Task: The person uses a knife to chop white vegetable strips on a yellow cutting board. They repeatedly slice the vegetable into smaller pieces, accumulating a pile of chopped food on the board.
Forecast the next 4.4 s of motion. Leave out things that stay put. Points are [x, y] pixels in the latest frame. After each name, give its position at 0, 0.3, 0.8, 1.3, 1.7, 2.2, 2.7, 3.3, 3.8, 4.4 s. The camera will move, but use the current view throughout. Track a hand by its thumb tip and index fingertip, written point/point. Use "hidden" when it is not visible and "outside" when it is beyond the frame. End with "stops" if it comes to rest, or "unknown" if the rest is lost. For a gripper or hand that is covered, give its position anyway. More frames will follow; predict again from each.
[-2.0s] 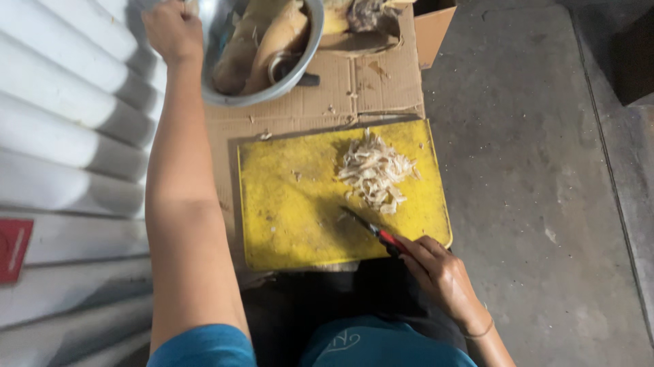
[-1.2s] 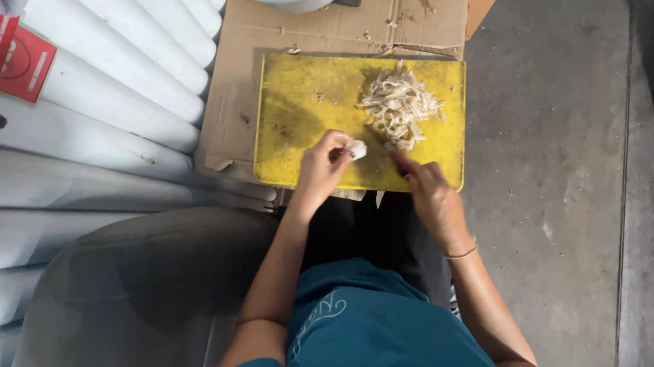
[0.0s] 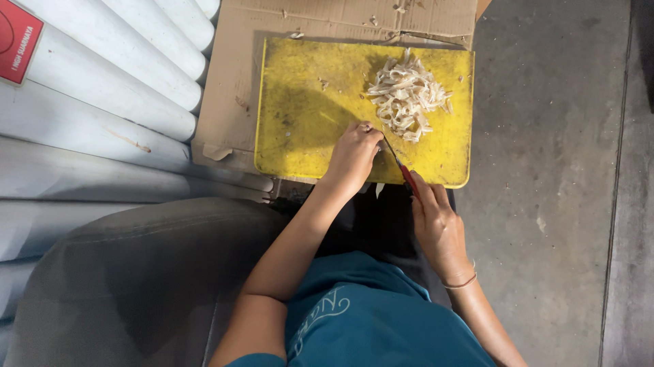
red-handled knife: [403, 169] [395, 164] [401, 181] [397, 165] [392, 158] [414, 176] [395, 163] [407, 183] [397, 167] [389, 156]
right hand: [415, 199]/[415, 173] [408, 198]/[403, 167] [413, 220]/[413, 186] [410, 201]/[406, 168] [410, 200]/[402, 163] [423, 216]/[425, 179] [409, 199]/[404, 165] [421, 221]/[419, 186] [407, 203]/[406, 169] [401, 193]/[396, 157]

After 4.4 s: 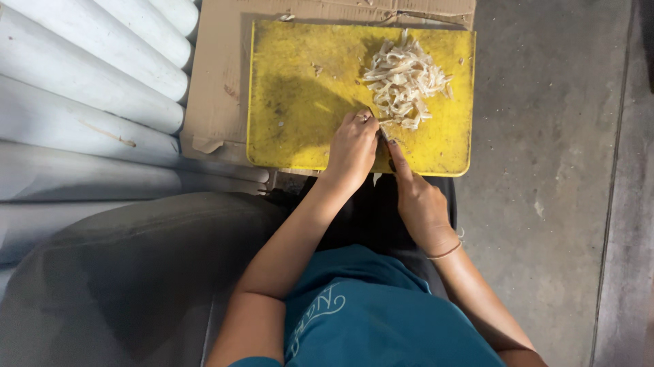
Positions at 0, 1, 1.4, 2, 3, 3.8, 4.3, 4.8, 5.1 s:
red-handled knife: [388, 143] [397, 155] [391, 149] [402, 156] [408, 169] [389, 146] [411, 170] [394, 149] [386, 141]
right hand: [401, 181]/[396, 143] [410, 191]/[407, 155] [403, 186]/[401, 150] [414, 192]/[413, 156] [423, 209]/[422, 172] [405, 182]/[399, 146] [426, 209]/[425, 172] [407, 182]/[403, 147] [405, 176]/[397, 141]

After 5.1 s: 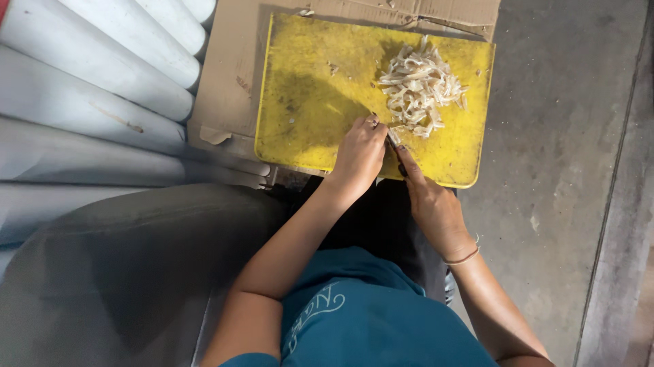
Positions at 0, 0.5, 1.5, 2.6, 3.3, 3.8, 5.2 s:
red-handled knife: [394, 148] [409, 176] [401, 158] [393, 147] [412, 181] [415, 169] [436, 150]
small pale food piece: [385, 138] [388, 136] [385, 137] [383, 136] [386, 140] [379, 144] [372, 145]
right hand: [411, 184]/[406, 149] [424, 217]/[423, 181] [412, 193]/[411, 156] [410, 183]/[405, 148] [428, 222]/[427, 185] [434, 206]/[430, 171] [450, 178]/[448, 146]

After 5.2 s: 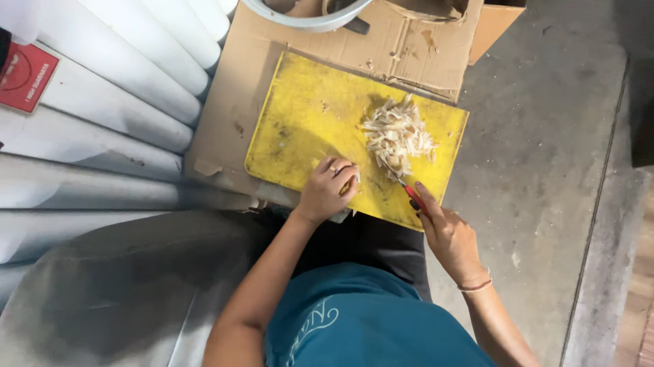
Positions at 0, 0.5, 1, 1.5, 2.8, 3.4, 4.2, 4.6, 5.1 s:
red-handled knife: [408, 190] [401, 208] [418, 197] [399, 198] [395, 172] [382, 154] stops
small pale food piece: [352, 180] [353, 182] [360, 175] [366, 170] [386, 180] [365, 172] stops
brown-ended plant stalk piece: [429, 8] [429, 8] [429, 8] [429, 8] [429, 8] [429, 8] hidden hidden [522, 27]
left hand: [355, 178]/[356, 171] [357, 188]/[357, 176] [354, 179]/[363, 171] [365, 175]/[365, 162] [390, 189]/[389, 178] [370, 169]/[366, 157] [369, 167]/[367, 160] stops
right hand: [421, 215]/[419, 186] [413, 236]/[412, 200] [426, 219]/[430, 195] [410, 221]/[412, 200] [413, 197]/[410, 171] [418, 112]/[428, 85] [633, 69]/[633, 63] [639, 162]/[640, 156] [571, 21]/[584, 3]

